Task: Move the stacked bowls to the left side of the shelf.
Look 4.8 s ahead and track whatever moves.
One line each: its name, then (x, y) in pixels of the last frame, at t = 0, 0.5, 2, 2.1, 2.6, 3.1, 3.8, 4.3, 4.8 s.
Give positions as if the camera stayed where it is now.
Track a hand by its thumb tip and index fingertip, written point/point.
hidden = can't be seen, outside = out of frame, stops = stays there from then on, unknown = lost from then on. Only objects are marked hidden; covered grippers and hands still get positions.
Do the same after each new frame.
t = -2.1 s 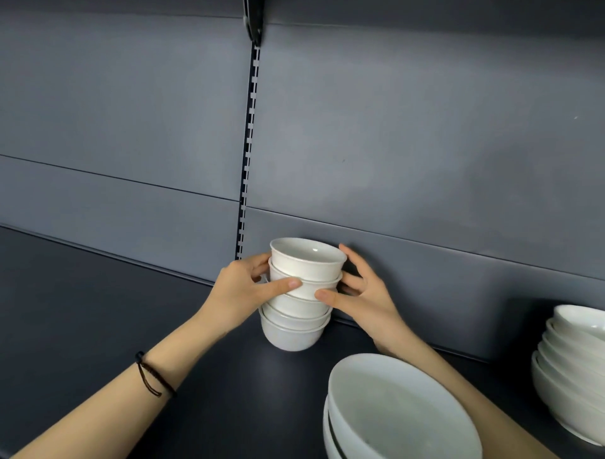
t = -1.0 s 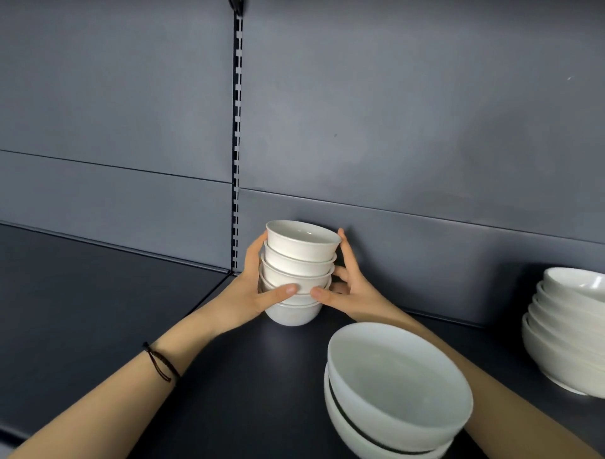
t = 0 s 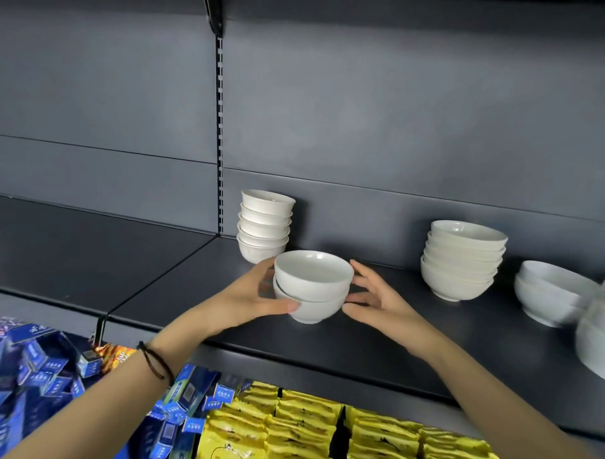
white round bowl: (313, 274) (342, 268) (370, 247) (372, 233) (379, 228) (419, 284) (441, 299) (432, 302) (433, 319)
white round bowl: (310, 308) (342, 301) (379, 268) (379, 268) (379, 268) (379, 268) (380, 273) (379, 247) (458, 279)
left hand: (298, 309)/(293, 262) (347, 291)/(325, 251) (369, 259)/(347, 239) (370, 244)/(347, 227) (382, 242)/(358, 211) (422, 306)/(397, 261) (377, 297)/(346, 268) (364, 262)/(344, 257) (426, 302)/(401, 281)
right hand: (344, 310)/(348, 262) (346, 298)/(369, 249) (380, 261)/(387, 239) (385, 244)/(390, 223) (384, 243)/(390, 221) (420, 307)/(451, 263) (432, 313)/(471, 306) (425, 318)/(462, 305) (423, 319)/(459, 301)

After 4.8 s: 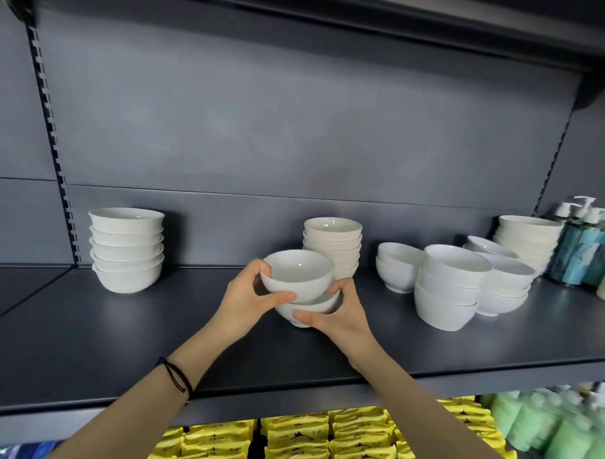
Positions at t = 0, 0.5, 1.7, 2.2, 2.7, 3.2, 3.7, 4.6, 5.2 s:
white round bowl: (307, 310) (301, 311) (357, 202) (428, 203) (416, 230) (413, 247) (400, 258) (396, 259) (392, 257)
white round bowl: (297, 274) (294, 279) (363, 169) (444, 177) (433, 207) (422, 223) (417, 234) (412, 237) (401, 237)
left hand: (295, 298)/(272, 282) (291, 302)/(270, 288) (356, 192)/(326, 153) (438, 194)/(397, 167) (425, 217)/(401, 199) (424, 225)/(404, 217) (421, 242)/(397, 233) (414, 270)/(386, 232) (410, 260)/(363, 229)
right hand: (295, 313)/(325, 289) (290, 311)/(326, 279) (355, 204)/(383, 166) (433, 204)/(439, 159) (428, 234)/(407, 195) (422, 201)/(406, 214) (420, 210)/(407, 226) (416, 212)/(404, 243) (408, 210)/(393, 243)

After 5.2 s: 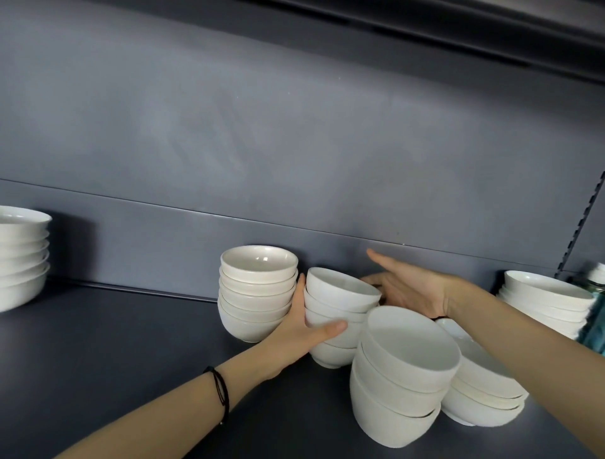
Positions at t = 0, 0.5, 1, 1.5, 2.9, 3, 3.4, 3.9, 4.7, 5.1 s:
stack of three deep white bowls: (403, 376) (403, 376) (403, 376) (403, 376) (403, 376) (403, 376) (403, 376) (397, 378) (148, 377) outside
left hand: (349, 324)/(306, 269) (351, 324)/(322, 273) (354, 330)/(315, 268) (341, 312)/(326, 283) (342, 427)/(317, 361) (359, 445)/(325, 370) (433, 417)/(355, 345) (422, 384)/(376, 341) (90, 372)/(102, 311) outside
right hand: (362, 251)/(346, 292) (364, 260)/(339, 289) (364, 259)/(340, 288) (366, 266)/(357, 290) (470, 434)/(485, 393) outside/(476, 419) (442, 446)/(446, 374) (436, 391)/(423, 335) (137, 389)/(197, 306) outside

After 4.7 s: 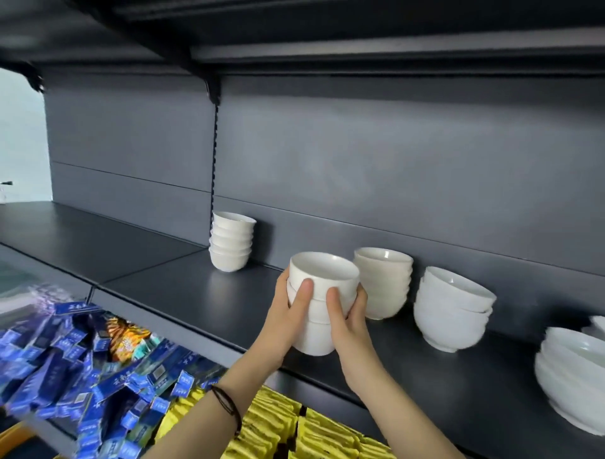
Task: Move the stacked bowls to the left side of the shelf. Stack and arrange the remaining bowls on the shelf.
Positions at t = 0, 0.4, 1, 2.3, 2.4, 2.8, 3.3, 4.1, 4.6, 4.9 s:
stack of three deep white bowls: (320, 302) (204, 272) (136, 244) (32, 200) (25, 200) (29, 193) (42, 188) stops
left hand: (309, 280)/(303, 262) (186, 242)/(190, 238) (119, 219)/(124, 219) (19, 182)/(29, 185) (14, 184)/(23, 186) (17, 181)/(25, 182) (32, 179)/(37, 181) (31, 185)/(40, 192) (54, 210)/(54, 214) (109, 236)/(120, 231)
right hand: (329, 290)/(347, 267) (199, 256)/(230, 240) (135, 226)/(157, 222) (28, 187)/(50, 188) (22, 187)/(44, 187) (30, 188)/(51, 185) (40, 185)/(61, 181) (60, 203)/(60, 202) (80, 212)/(86, 213) (132, 235)/(145, 235)

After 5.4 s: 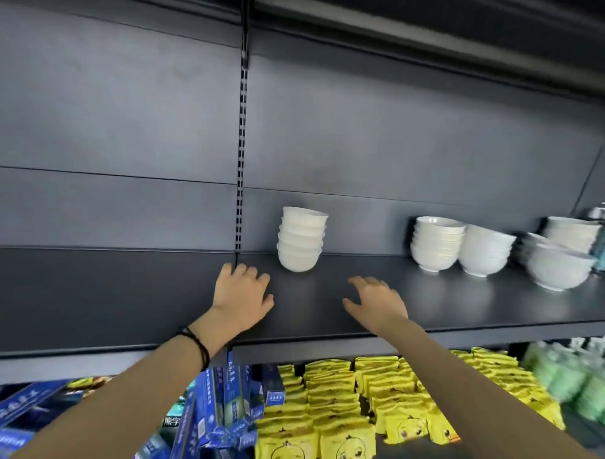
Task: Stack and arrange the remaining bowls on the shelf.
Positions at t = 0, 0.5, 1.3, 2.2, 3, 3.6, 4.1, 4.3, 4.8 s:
stack of five white flared bowls: (302, 239) (302, 239) (302, 239) (303, 242) (183, 232) outside outside outside outside
left hand: (271, 291)/(262, 275) (297, 247)/(281, 224) (298, 232)/(286, 224) (301, 238)/(285, 222) (176, 217)/(156, 201) outside outside outside outside
right hand: (343, 295)/(348, 275) (315, 266)/(326, 234) (305, 231)/(320, 217) (311, 233)/(317, 218) (185, 211)/(202, 196) outside outside outside outside

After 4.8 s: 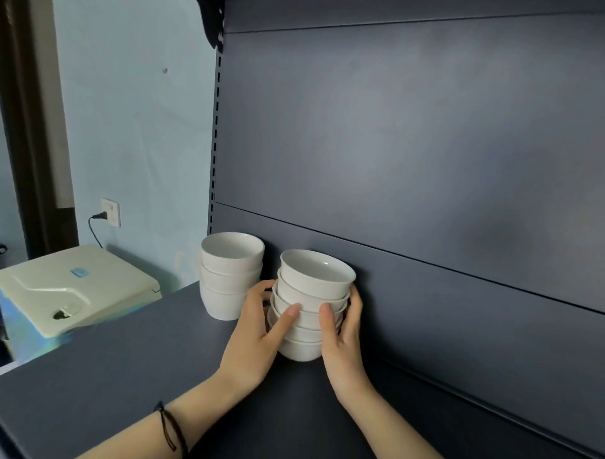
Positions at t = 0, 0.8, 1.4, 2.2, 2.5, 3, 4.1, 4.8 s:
left hand: (296, 309)/(282, 283) (288, 329)/(282, 325) outside unknown
right hand: (318, 307)/(343, 276) (330, 323)/(350, 300) outside unknown

